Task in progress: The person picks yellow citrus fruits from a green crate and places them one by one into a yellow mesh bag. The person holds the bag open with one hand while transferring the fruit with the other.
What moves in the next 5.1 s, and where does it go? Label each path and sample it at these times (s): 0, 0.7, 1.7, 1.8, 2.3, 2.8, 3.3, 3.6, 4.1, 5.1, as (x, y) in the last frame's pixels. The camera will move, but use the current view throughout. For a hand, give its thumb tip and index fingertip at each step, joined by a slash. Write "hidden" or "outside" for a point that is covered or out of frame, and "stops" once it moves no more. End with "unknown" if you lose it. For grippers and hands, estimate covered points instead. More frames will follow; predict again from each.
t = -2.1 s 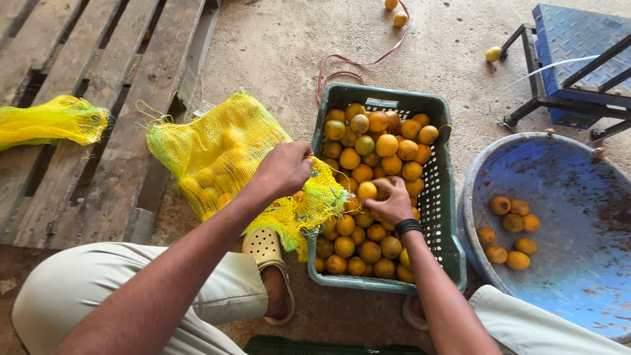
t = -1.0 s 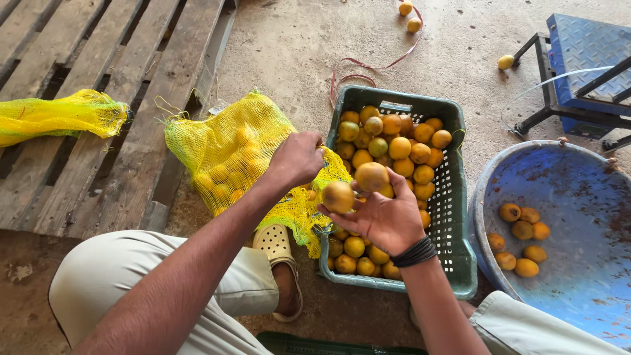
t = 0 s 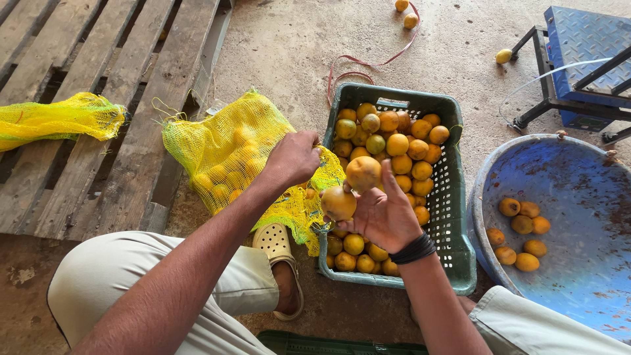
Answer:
yellow-orange citrus fruit: (364, 174) (360, 177) (544, 196) (556, 208) (508, 231) stops
yellow-orange citrus fruit: hidden hidden (389, 213) (389, 213) (385, 216) (392, 205) (441, 180) (527, 241) (494, 225) (494, 225)
left hand: (319, 151)/(314, 150) (318, 150)/(312, 150) (318, 153)/(312, 152) (317, 154)/(311, 153) (308, 158)/(303, 156) (309, 157)/(304, 157) (317, 156)/(310, 154) (316, 156)/(310, 153) (309, 157)/(303, 155) (321, 157)/(315, 154)
right hand: (391, 165)/(346, 185) (368, 187)/(359, 159) (542, 200)/(515, 163) (549, 199)/(522, 165) (384, 225)/(380, 203) (387, 207)/(397, 194) (448, 188)/(443, 176) (454, 187)/(433, 173) (342, 229)/(354, 207) (352, 179)/(336, 182)

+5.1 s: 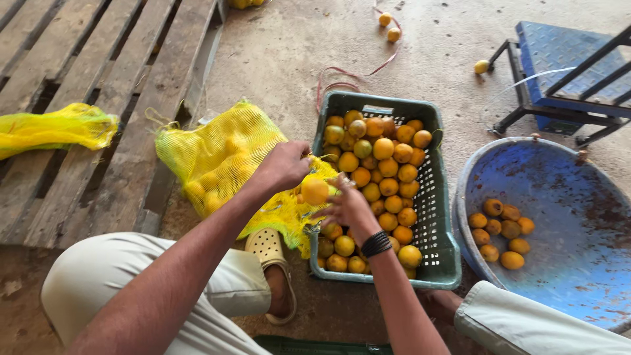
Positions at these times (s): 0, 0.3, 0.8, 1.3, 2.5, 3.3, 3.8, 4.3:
yellow mesh bag, partly filled: (240, 173) (239, 175) (234, 174) (236, 167) (233, 124) (248, 171) (253, 166) (257, 162)
yellow citrus fruit: hidden (343, 248) (339, 247) (358, 209) hidden hidden hidden hidden
left hand: (311, 158)/(307, 156) (301, 149)/(298, 147) (300, 156)/(296, 154) (299, 149)/(295, 151) (154, 9)/(157, 19) (290, 126)/(274, 119) (301, 117)/(288, 118) (309, 117)/(294, 115)
right hand: (342, 178)/(327, 182) (367, 183)/(360, 186) (343, 251)/(331, 233) (362, 191)/(337, 200) (307, 86)/(305, 74) (358, 125)/(355, 119) (347, 193)/(349, 182) (341, 196)/(347, 180)

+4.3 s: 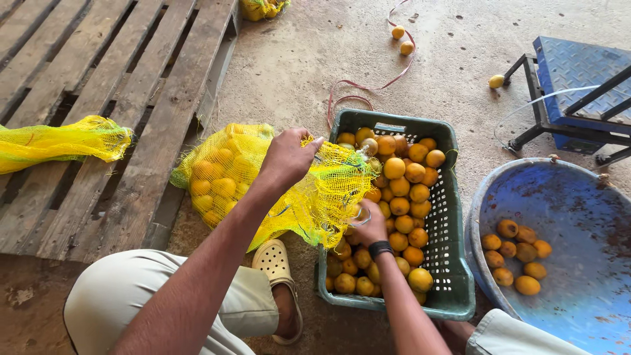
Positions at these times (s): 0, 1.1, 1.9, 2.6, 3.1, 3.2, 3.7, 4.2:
yellow mesh bag, partly filled: (268, 184) (263, 191) (262, 188) (270, 191) stops
greenish-yellow citrus fruit: hidden hidden hidden (382, 227) (390, 235) (392, 236) (401, 246) (375, 217)
large yellow citrus fruit: (420, 280) (420, 280) (420, 280) (420, 280) (423, 273) (423, 272) (426, 264) (391, 253)
left hand: (322, 140)/(306, 136) (308, 141)/(300, 146) (315, 147)/(312, 152) (320, 150)/(316, 154) (322, 150)/(320, 157) (323, 149)/(322, 156) (327, 148)/(323, 156) (329, 150)/(324, 156)
right hand: (350, 216)/(358, 198) (378, 185)/(346, 184) (353, 240)/(355, 217) (380, 227)/(387, 218) (405, 269)/(416, 256) (406, 272)/(411, 268) (404, 246)/(401, 237) (391, 199)/(353, 216)

